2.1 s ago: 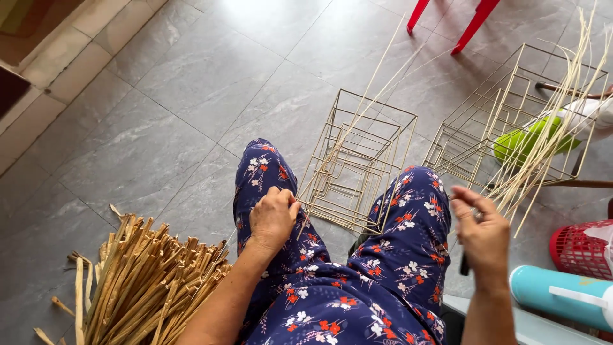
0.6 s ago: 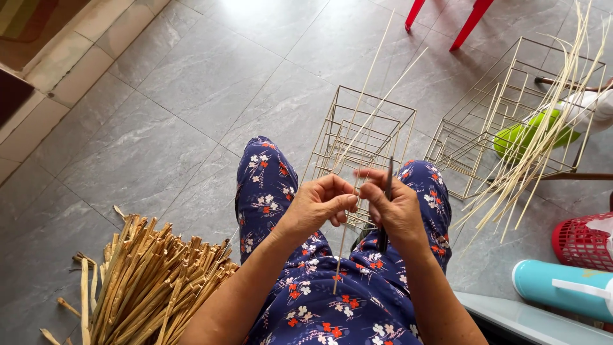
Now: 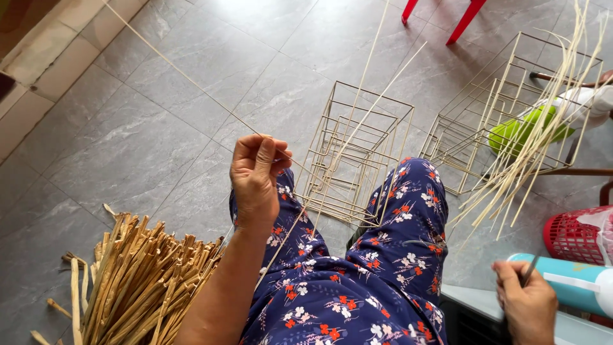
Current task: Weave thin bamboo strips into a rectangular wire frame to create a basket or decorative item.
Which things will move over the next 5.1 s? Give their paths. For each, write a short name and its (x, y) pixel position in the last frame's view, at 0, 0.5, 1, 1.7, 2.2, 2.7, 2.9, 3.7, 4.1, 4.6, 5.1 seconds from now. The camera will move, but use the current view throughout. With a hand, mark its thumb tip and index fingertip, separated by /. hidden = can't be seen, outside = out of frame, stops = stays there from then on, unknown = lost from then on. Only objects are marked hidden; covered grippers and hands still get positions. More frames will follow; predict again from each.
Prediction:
black-handled knife: (522, 286) (445, 260) (525, 247) (471, 264) (351, 251) (364, 248) (379, 249) (364, 263) (361, 263) (364, 259) hidden
thin bamboo strip: (251, 129) (469, 208) (538, 168) hidden hidden hidden hidden hidden hidden hidden hidden
thin bamboo strip: (340, 155) (340, 155) (340, 155) (282, 243) (316, 173) (307, 187) (298, 191) (299, 191) (299, 191) (295, 189) (320, 192)
left hand: (273, 146)/(274, 147) (403, 207)/(406, 196) (295, 229)/(282, 214) (293, 213)/(298, 212) (319, 174)/(315, 169) (359, 251)/(369, 247) (345, 218)/(346, 211) (343, 217)/(344, 207) (344, 216)/(343, 206) (339, 212)/(341, 201) (333, 257)/(337, 246)
right hand: (498, 263)/(493, 269) (426, 239)/(419, 228) (524, 189)/(519, 189) (468, 219)/(464, 207) (335, 247)/(328, 261) (357, 217)/(348, 236) (385, 221)/(357, 203) (367, 238)/(353, 206) (366, 238)/(351, 206) (369, 231)/(354, 200) (336, 240)/(332, 205)

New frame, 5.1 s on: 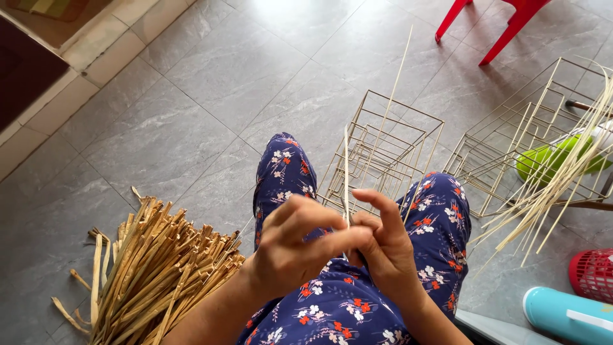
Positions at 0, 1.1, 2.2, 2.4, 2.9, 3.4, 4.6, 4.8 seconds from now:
black-handled knife: hidden (381, 197) (394, 227) (423, 247) (467, 261) (509, 273) (395, 236) (411, 230)
thin bamboo strip: (346, 182) (444, 130) (422, 111) (450, 116) (586, 188) (549, 183) hidden hidden
thin bamboo strip: (381, 127) (381, 127) (381, 127) (381, 127) (381, 127) (381, 127) (362, 162) (335, 175)
left hand: (356, 242)/(362, 230) (340, 222)/(354, 233) (357, 229)/(364, 225) (386, 228)/(392, 223) (425, 263)/(432, 256) (354, 192)/(348, 166) (374, 198)/(374, 208) (389, 218)/(386, 196)
right hand: (357, 229)/(357, 195) (370, 205)/(392, 161) (379, 227)/(377, 217) (437, 233)/(433, 233) (467, 267)/(467, 251) (506, 215)/(505, 204) (383, 232)/(377, 220) (390, 216)/(385, 213)

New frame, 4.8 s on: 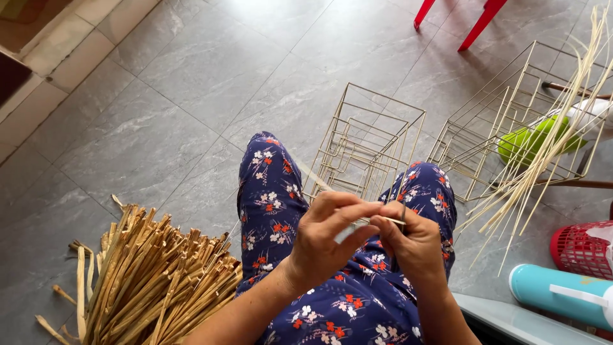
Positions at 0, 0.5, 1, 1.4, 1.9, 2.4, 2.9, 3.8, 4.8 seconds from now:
black-handled knife: (399, 235) (387, 251) (380, 258) (381, 259) (379, 254) (378, 247) (378, 252) (376, 253) (343, 180)
thin bamboo strip: (321, 182) (311, 179) (310, 182) (311, 182) (310, 181) (311, 181) (308, 178) (359, 199) (355, 153)
left hand: (376, 226)/(373, 204) (361, 203)/(359, 196) (365, 209)/(362, 201) (365, 208)/(364, 201) (366, 210)/(366, 200) (364, 205)/(365, 197) (366, 205)/(368, 193) (365, 211)/(368, 184) (320, 201)/(335, 197)
right hand: (378, 221)/(373, 218) (395, 227)/(378, 187) (388, 231)/(373, 200) (389, 231)/(374, 201) (388, 227)/(375, 204) (386, 218)/(375, 194) (384, 222)/(372, 194) (376, 219)/(366, 188) (346, 193)/(338, 168)

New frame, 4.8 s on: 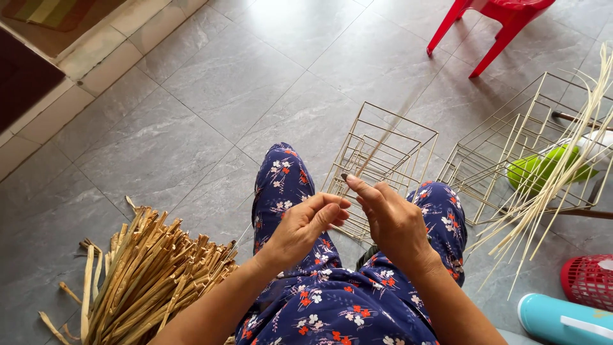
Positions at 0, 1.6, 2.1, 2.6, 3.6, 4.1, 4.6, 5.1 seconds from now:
black-handled knife: (356, 187) (491, 160) (555, 160) outside hidden hidden (505, 259) (504, 286)
bundle of thin bamboo strips: (560, 168) (560, 168) (560, 168) (560, 168) (568, 116) (519, 69) hidden outside
thin bamboo strip: (369, 161) (397, 207) (398, 215) hidden hidden hidden hidden hidden
left hand: (333, 206)/(347, 204) (264, 278)/(273, 295) unknown
right hand: (358, 200)/(353, 175) (485, 162)/(527, 133) (547, 165)/(591, 139) outside (471, 186)/(470, 189) (407, 206)/(412, 182) (504, 225)/(492, 214) (510, 251)/(501, 242)

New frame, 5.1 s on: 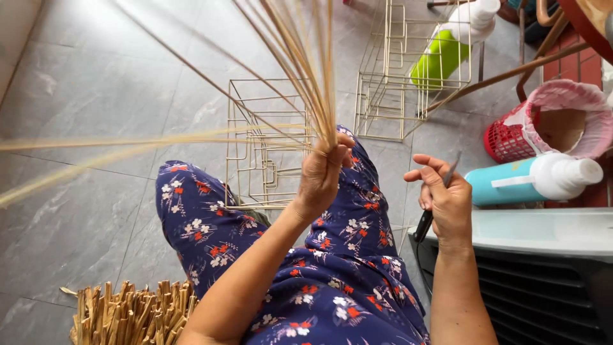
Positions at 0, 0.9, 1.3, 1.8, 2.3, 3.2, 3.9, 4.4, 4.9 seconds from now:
black-handled knife: (436, 199) (422, 189) (416, 185) (408, 180) (400, 175) (326, 231) (308, 258) (297, 247) (275, 248)
bundle of thin bamboo strips: (321, 101) (257, 106) (220, 100) (186, 103) (163, 106) (300, 171) (254, 181) (278, 190) (261, 155)
thin bamboo tying strip: hidden (408, 192) (408, 192) (409, 137) (388, 144) (279, 261) (201, 288) (272, 329) (240, 273)
left hand: (343, 149)/(351, 141) (280, 193)/(297, 189) (279, 211)/(292, 206) (275, 248)/(289, 243) (258, 240)/(273, 233) (268, 277)/(282, 270) (257, 263)/(247, 227) (254, 270)/(261, 232) (262, 256)/(269, 234)
right hand: (427, 166)/(419, 160) (417, 151)/(411, 153) (399, 175)/(400, 178) (407, 152)/(417, 154) (388, 140)/(390, 135) (306, 226)/(293, 231) (276, 247)/(270, 251) (273, 241)/(271, 262) (259, 255)/(258, 252)

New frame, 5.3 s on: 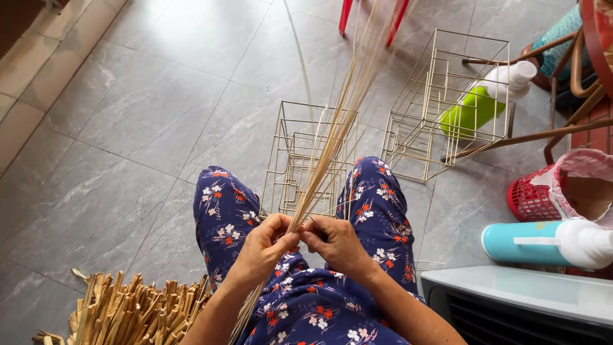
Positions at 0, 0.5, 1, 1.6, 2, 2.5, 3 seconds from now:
black-handled knife: (319, 230) (320, 239) (316, 240) (336, 231) (321, 239) (319, 239) (308, 258)
bundle of thin bamboo strips: (330, 149) (307, 146) (291, 151) (314, 150) (302, 147) (336, 146) (204, 99)
thin bamboo tying strip: (299, 227) (293, 229) (286, 239) (301, 225) (289, 245) (298, 224) hidden
left hand: (297, 232)/(301, 230) (285, 229)/(288, 221) (279, 221)/(283, 215) (293, 230)/(296, 224) (287, 227)/(288, 220) (303, 228)/(306, 216) (242, 154)/(261, 155)
right hand: (301, 233)/(304, 235) (306, 231)/(312, 230) (297, 248)/(302, 253) (313, 224)/(312, 233) (297, 251)/(300, 261) (303, 221)/(299, 234) (287, 263)/(283, 247)

